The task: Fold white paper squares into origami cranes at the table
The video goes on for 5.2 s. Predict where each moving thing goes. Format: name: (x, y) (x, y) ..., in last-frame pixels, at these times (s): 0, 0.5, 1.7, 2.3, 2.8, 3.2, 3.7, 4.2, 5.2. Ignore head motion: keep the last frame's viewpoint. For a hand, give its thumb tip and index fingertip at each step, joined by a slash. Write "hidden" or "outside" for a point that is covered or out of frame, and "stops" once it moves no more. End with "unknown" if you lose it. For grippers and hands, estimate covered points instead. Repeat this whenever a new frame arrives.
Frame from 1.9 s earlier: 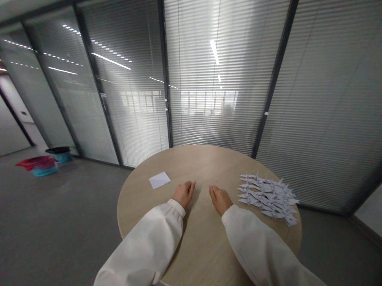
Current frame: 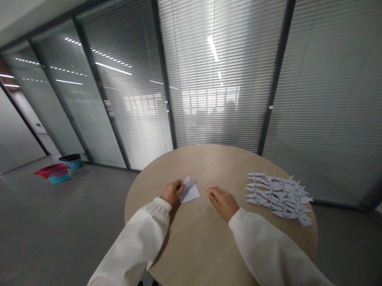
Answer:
stack of white paper squares: (189, 191) (191, 194) (187, 195) (159, 185) stops
left hand: (185, 186)/(185, 186) (191, 193)/(189, 192) (188, 201)/(188, 201) (168, 190)/(165, 192) unknown
right hand: (211, 196)/(206, 192) (212, 198)/(206, 194) (208, 204)/(204, 203) (209, 205)/(204, 205) (218, 195)/(214, 194) (217, 195)/(213, 189) (211, 203)/(210, 191) (210, 203)/(210, 191) unknown

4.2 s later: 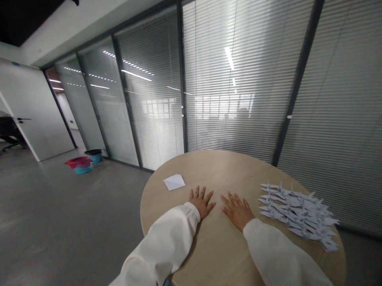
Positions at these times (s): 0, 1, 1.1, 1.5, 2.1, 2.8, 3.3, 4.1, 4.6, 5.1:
white origami paper sheet: hidden hidden hidden hidden hidden hidden hidden (179, 179) (212, 187) (217, 195)

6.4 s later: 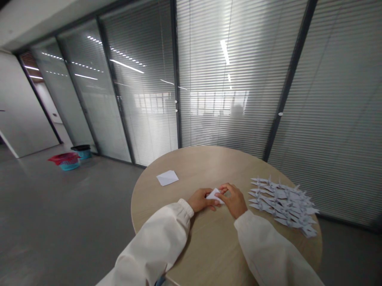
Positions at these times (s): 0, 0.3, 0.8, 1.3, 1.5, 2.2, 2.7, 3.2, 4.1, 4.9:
left hand: (219, 203)/(221, 200) (220, 204)/(221, 200) (219, 200)/(221, 203) (220, 201)/(222, 203) (219, 202)/(220, 203) (215, 193)/(211, 190) (215, 193)/(211, 192) (212, 186)/(212, 187) (209, 183)/(208, 185) (215, 191)/(214, 194)

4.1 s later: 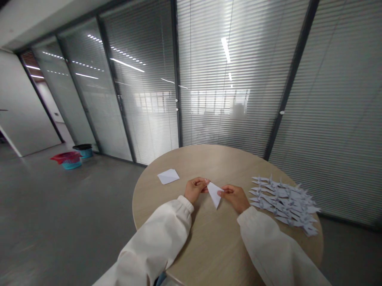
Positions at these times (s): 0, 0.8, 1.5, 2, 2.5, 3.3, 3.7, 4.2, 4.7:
white origami paper sheet: (215, 194) (215, 190) (215, 190) (215, 190) (215, 189) (217, 187) (217, 186) (219, 185) (221, 183)
left hand: (209, 181)/(209, 183) (216, 189)/(215, 193) (217, 192)/(218, 194) (217, 191)/(216, 195) (219, 194)/(221, 201) (220, 196)/(221, 203) (220, 197)/(222, 203) (221, 200)/(222, 206) (219, 195)/(223, 205)
right hand: (219, 192)/(219, 192) (221, 190)/(219, 190) (220, 190)/(220, 188) (221, 190)/(220, 189) (221, 189)/(220, 188) (223, 188)/(221, 188) (223, 187)/(221, 189) (225, 186)/(223, 186) (227, 185)/(226, 185)

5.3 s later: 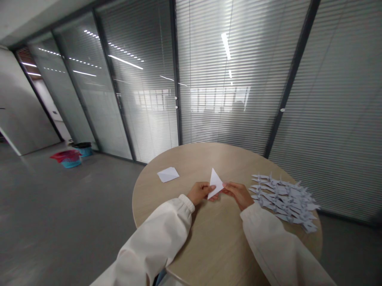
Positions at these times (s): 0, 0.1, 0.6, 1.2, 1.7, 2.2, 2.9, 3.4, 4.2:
white origami paper sheet: (215, 184) (216, 184) (217, 184) (214, 185) (214, 187) (214, 188) (214, 192) (213, 194) (217, 186)
left hand: (216, 188)/(218, 191) (215, 187)/(217, 191) (215, 185)/(217, 187) (215, 187)/(216, 185) (215, 185)/(214, 188) (215, 185)/(216, 186) (214, 183)/(214, 185) (209, 178)/(208, 187) (217, 186)/(214, 194)
right hand: (225, 185)/(221, 186) (225, 184)/(221, 186) (225, 185)/(222, 186) (222, 186)/(220, 187) (220, 189)/(219, 188) (220, 188)/(220, 189) (220, 189)/(219, 190) (218, 192)/(217, 193) (223, 185)/(221, 185)

